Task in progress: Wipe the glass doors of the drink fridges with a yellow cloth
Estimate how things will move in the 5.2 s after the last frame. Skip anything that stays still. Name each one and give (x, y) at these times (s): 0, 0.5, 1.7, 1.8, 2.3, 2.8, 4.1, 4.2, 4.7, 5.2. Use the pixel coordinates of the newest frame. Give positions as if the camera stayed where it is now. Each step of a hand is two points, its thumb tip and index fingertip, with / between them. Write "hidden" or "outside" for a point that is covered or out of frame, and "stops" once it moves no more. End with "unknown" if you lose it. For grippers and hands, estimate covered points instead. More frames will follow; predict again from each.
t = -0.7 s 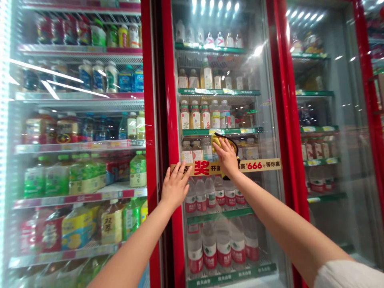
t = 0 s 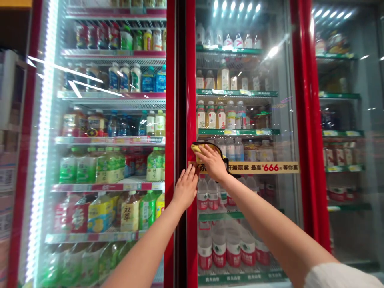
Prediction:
yellow cloth with black trim: (207, 154) (199, 153) (221, 123) (237, 126) (267, 133) (278, 139) (304, 133) (302, 129) (298, 126) (286, 128)
left hand: (194, 188)/(198, 175) (193, 188)/(197, 182) (202, 173)/(204, 160) (207, 168)/(209, 152) (234, 149)/(236, 134) (246, 146)/(246, 132) (266, 144)/(276, 130) (266, 142)/(275, 129) (261, 137)/(274, 125) (263, 139)/(271, 128)
right hand: (204, 161)/(194, 153) (192, 159)/(184, 154) (219, 131)/(212, 121) (230, 135)/(226, 123) (260, 136)/(258, 124) (271, 139)/(270, 128) (302, 136)/(303, 125) (301, 135)/(298, 126) (297, 132)/(286, 125) (286, 135)/(280, 121)

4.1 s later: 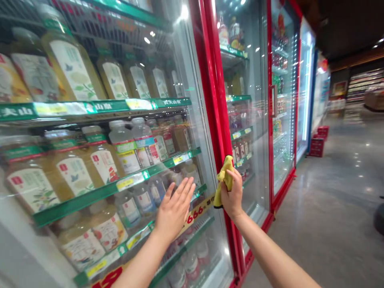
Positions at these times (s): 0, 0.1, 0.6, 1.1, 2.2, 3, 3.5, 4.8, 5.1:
yellow cloth with black trim: (224, 178) (222, 170) (218, 158) (208, 167) (195, 157) (165, 206) (125, 231) (7, 254) (15, 269)
left hand: (190, 204)/(198, 184) (189, 202)/(197, 182) (182, 200)/(194, 177) (184, 205)/(192, 181) (133, 244)/(152, 201) outside/(70, 261) outside (79, 265)/(59, 228) outside/(27, 256)
right hand: (224, 182)/(223, 169) (223, 177)/(218, 167) (219, 167)/(208, 158) (209, 176)/(201, 160) (195, 175)/(183, 156) (173, 227)/(142, 217) (133, 260)/(94, 238) (4, 242)/(40, 226) (76, 209)/(94, 205)

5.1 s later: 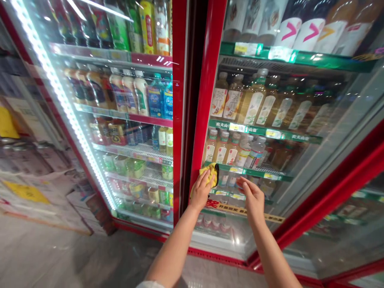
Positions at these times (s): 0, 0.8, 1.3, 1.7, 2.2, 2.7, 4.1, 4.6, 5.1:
yellow cloth with black trim: (209, 175) (199, 169) (197, 177) (205, 176) (217, 172) (236, 174) (259, 182) (275, 185) (289, 187)
left hand: (204, 186)/(213, 175) (201, 180)/(200, 167) (204, 184)/(198, 172) (208, 184)/(211, 173) (219, 181)/(224, 170) (237, 185)/(246, 176) (256, 188)/(276, 190) (274, 189)/(294, 191) (289, 192)/(308, 192)
right hand: (243, 182)/(239, 178) (237, 185)/(231, 175) (242, 189)/(235, 180) (248, 194)/(241, 185) (265, 198)/(260, 184) (280, 202)/(279, 184) (297, 207)/(291, 192) (308, 205)/(302, 191) (322, 207)/(312, 194)

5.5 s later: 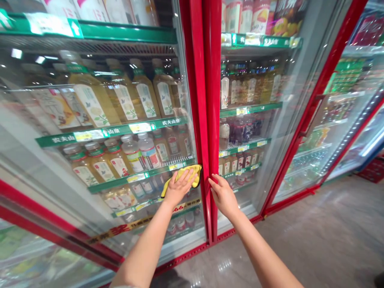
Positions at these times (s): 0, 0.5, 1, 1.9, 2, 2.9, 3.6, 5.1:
yellow cloth with black trim: (184, 178) (199, 163) (201, 151) (190, 166) (189, 159) (178, 163) (147, 158) (113, 195)
left hand: (188, 182)/(199, 176) (200, 173)/(208, 164) (204, 163)/(205, 151) (193, 172)/(202, 163) (188, 167)/(195, 157) (180, 173)/(184, 160) (158, 170)/(153, 156) (127, 201)/(116, 189)
right hand: (214, 187)/(207, 179) (225, 184)/(216, 176) (225, 184)/(217, 175) (223, 184)/(214, 175) (223, 182)/(214, 174) (206, 174)/(197, 160) (196, 179)/(186, 164) (169, 189)/(153, 173)

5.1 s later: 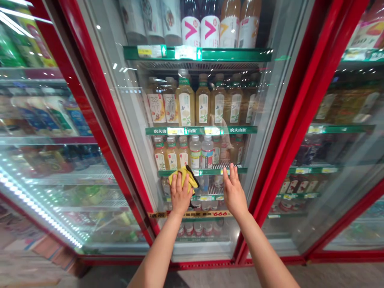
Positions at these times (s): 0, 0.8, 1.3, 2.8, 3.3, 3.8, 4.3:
yellow cloth with black trim: (184, 178) (170, 171) (157, 176) (140, 170) (147, 178) (165, 169) (179, 166)
left hand: (190, 187)/(189, 174) (175, 180)/(174, 168) (162, 183)/(166, 172) (147, 180)/(144, 166) (155, 183)/(156, 172) (172, 177)/(174, 166) (184, 175)/(186, 163)
right hand: (231, 188)/(226, 169) (204, 189)/(195, 174) (190, 191)/(181, 177) (179, 190)/(166, 177) (185, 189)/(172, 176) (201, 186)/(192, 171) (213, 183)/(205, 168)

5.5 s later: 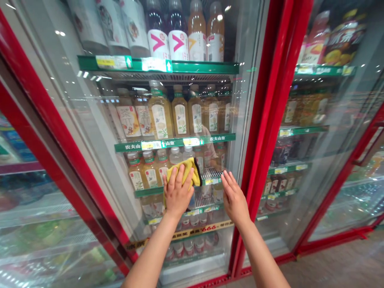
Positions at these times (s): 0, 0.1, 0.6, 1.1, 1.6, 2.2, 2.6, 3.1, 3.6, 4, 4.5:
yellow cloth with black trim: (184, 173) (187, 156) (199, 171) (219, 172) (230, 170) (238, 152) (250, 164) (252, 127) (247, 157) (247, 153) (240, 145)
left hand: (190, 182)/(193, 169) (194, 169)/(193, 153) (204, 181)/(207, 168) (225, 179)/(233, 167) (236, 177)/(244, 167) (239, 162)/(248, 149) (248, 171)/(260, 161) (253, 140)/(263, 124) (248, 166)/(256, 155) (247, 163)/(258, 151) (244, 152)/(255, 138)
right hand: (228, 192)/(221, 175) (228, 191)/(222, 175) (236, 191)/(229, 173) (249, 186)/(244, 171) (260, 187)/(257, 170) (277, 184)/(278, 164) (279, 177)/(278, 160) (274, 139)/(273, 119) (262, 170)/(263, 154) (262, 164)/(263, 148) (278, 154)/(278, 138)

